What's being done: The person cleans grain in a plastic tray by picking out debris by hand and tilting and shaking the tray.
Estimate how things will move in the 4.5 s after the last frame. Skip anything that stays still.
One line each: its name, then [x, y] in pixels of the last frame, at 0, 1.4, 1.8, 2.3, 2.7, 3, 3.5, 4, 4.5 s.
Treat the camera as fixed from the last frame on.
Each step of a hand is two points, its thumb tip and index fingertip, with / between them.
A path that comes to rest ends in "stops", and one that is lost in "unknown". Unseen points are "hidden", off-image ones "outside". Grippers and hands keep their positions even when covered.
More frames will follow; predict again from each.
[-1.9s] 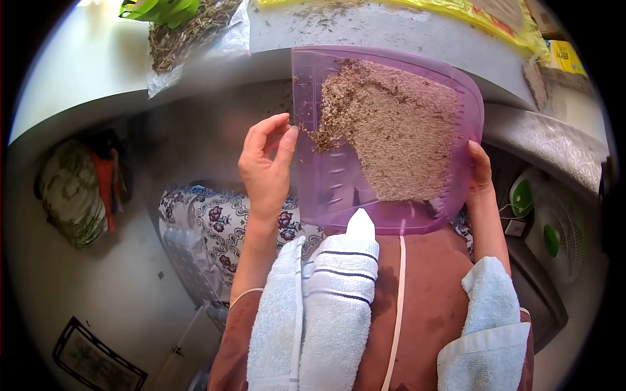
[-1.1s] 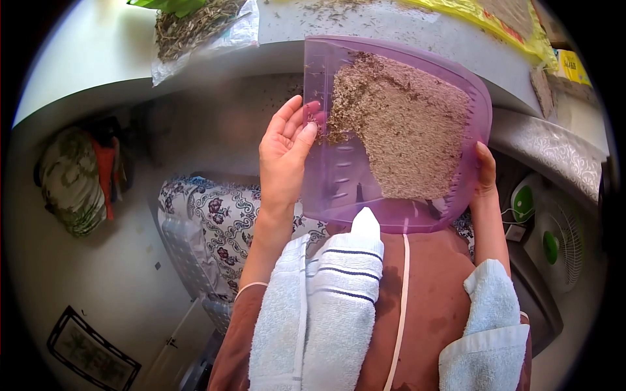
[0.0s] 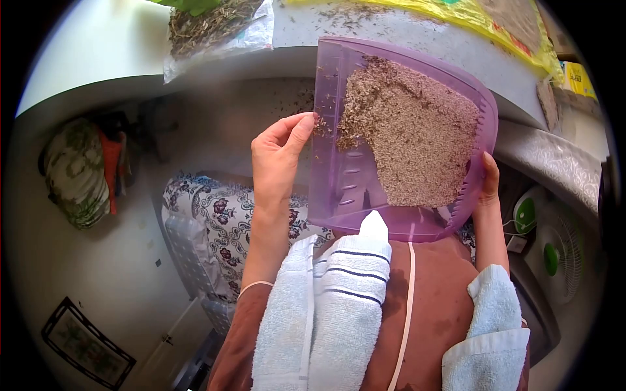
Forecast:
left hand: [312, 121]/[313, 114] [352, 129]/[318, 105] [334, 134]/[318, 108] [339, 148]/[313, 110] [311, 126]/[321, 111] [313, 135]/[320, 111] [330, 157]/[322, 118] [313, 140]/[321, 121] [289, 132]/[278, 115]

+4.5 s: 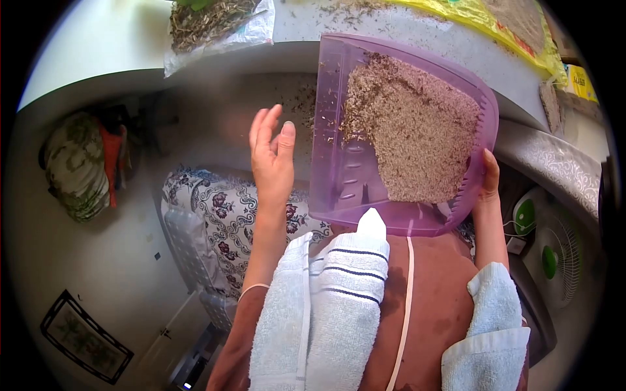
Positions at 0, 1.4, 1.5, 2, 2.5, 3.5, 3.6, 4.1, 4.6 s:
purple plastic dustpan tray with grain: [402, 136] [401, 130] [400, 132] [402, 135] [398, 123] [411, 58] [415, 42] [407, 20] outside
left hand: [289, 125]/[278, 108] [305, 101]/[312, 92] [325, 93]/[330, 86] [298, 53]/[302, 49] [262, 132]/[276, 124] [352, 50]/[345, 39] [339, 42]/[347, 31] [330, 22]/[339, 17] outside
right hand: [485, 150]/[460, 134] [485, 149]/[459, 132] [483, 152]/[461, 129] [484, 154]/[459, 132] [483, 156]/[464, 133] [480, 66]/[451, 34] [477, 56]/[466, 18] [458, 24]/[454, 3] outside

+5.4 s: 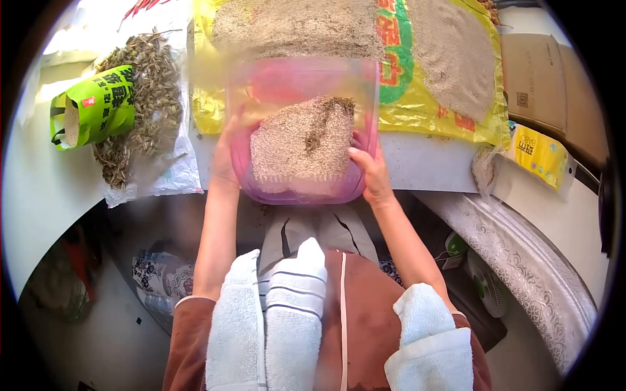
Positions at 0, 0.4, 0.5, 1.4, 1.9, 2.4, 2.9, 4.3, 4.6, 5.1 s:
purple plastic dustpan tray with grain: [303, 132] [306, 129] [317, 129] [333, 136] [324, 137] [307, 134] [300, 139] [304, 137] stops
left hand: [234, 121]/[249, 104] [243, 122]/[254, 108] [259, 120]/[263, 107] [286, 134]/[279, 117] [268, 143]/[266, 124] [246, 136]/[253, 120] [241, 133]/[249, 117] [294, 140]/[296, 132] [297, 140]/[296, 136] [305, 138]/[306, 137]
right hand: [350, 152]/[360, 116] [358, 147]/[365, 113] [373, 139]/[372, 109] [388, 138]/[377, 112] [380, 148]/[380, 116] [355, 153]/[363, 118] [346, 159]/[357, 122] [314, 123]/[308, 118] [317, 136]/[313, 125] [312, 143]/[314, 138]

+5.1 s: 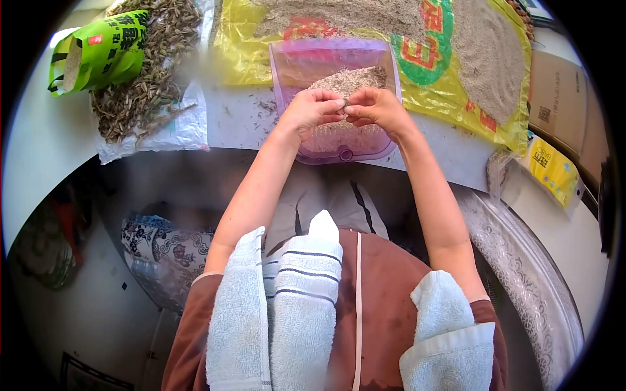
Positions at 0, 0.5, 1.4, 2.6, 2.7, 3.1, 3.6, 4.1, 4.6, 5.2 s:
left hand: [340, 101]/[340, 100] [339, 102]/[336, 97] [334, 97]/[336, 91] [341, 103]/[341, 101] [342, 101]/[343, 98] [345, 101]/[339, 100] [350, 104]/[349, 92] [342, 100]/[341, 97] [335, 96]/[335, 92] [327, 96]/[324, 89]
right hand: [348, 107]/[350, 103] [346, 106]/[346, 99] [344, 105]/[343, 104] [348, 106]/[349, 110] [348, 106]/[349, 111] [350, 99]/[353, 99] [356, 100]/[359, 91] [355, 107]/[352, 96] [369, 94]/[367, 87] [365, 109]/[370, 106]

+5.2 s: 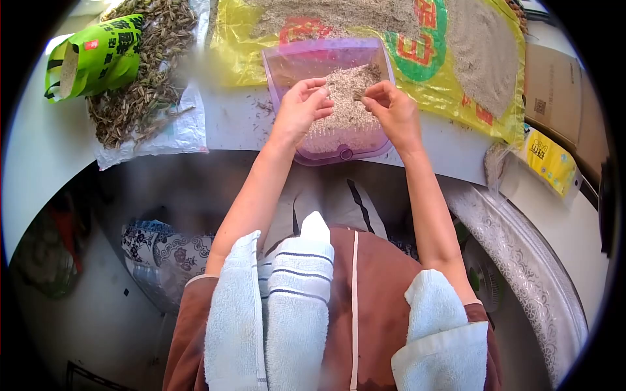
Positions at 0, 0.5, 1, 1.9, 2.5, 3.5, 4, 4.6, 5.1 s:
left hand: [325, 95]/[321, 88] [226, 94]/[229, 89] [341, 77]/[343, 64] [375, 72]/[375, 63] [357, 51]/[356, 48] [275, 63]/[254, 45] [277, 74]/[290, 71] [264, 73]/[279, 71] [268, 56]/[284, 56]
right hand: [363, 107]/[368, 104] [392, 105]/[400, 91] [378, 105]/[386, 90] [380, 112]/[382, 91] [381, 112]/[382, 91] [381, 117]/[383, 93] [404, 122]/[401, 90] [392, 123]/[403, 91] [377, 125]/[395, 95]

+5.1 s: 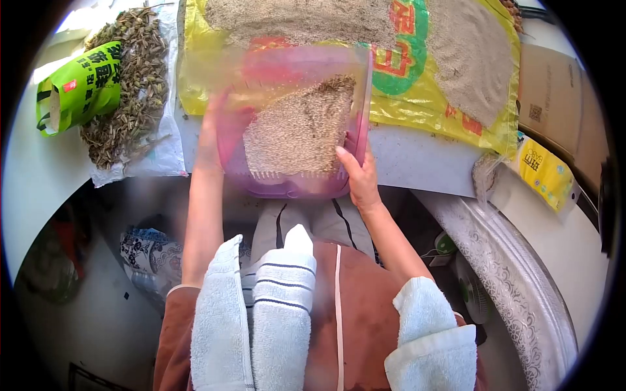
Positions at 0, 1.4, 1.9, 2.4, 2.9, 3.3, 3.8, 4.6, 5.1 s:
purple plastic dustpan tray with grain: [293, 122] [325, 120] [329, 118] [306, 115] [313, 110] [300, 113] [325, 121] [324, 125] [330, 127]
left hand: [220, 93]/[243, 85] [255, 99]/[264, 88] [256, 100]/[271, 91] [230, 94]/[251, 87] [229, 94]/[253, 85] [226, 95]/[243, 90] [255, 97]/[266, 89] [251, 101]/[266, 91] [259, 115]/[271, 100]
right hand: [337, 152]/[359, 117] [380, 129]/[381, 107] [386, 132]/[391, 111] [356, 137]/[370, 108] [363, 130]/[375, 102] [352, 133]/[364, 106] [385, 130]/[383, 108] [379, 134]/[376, 116] [387, 135]/[387, 112]

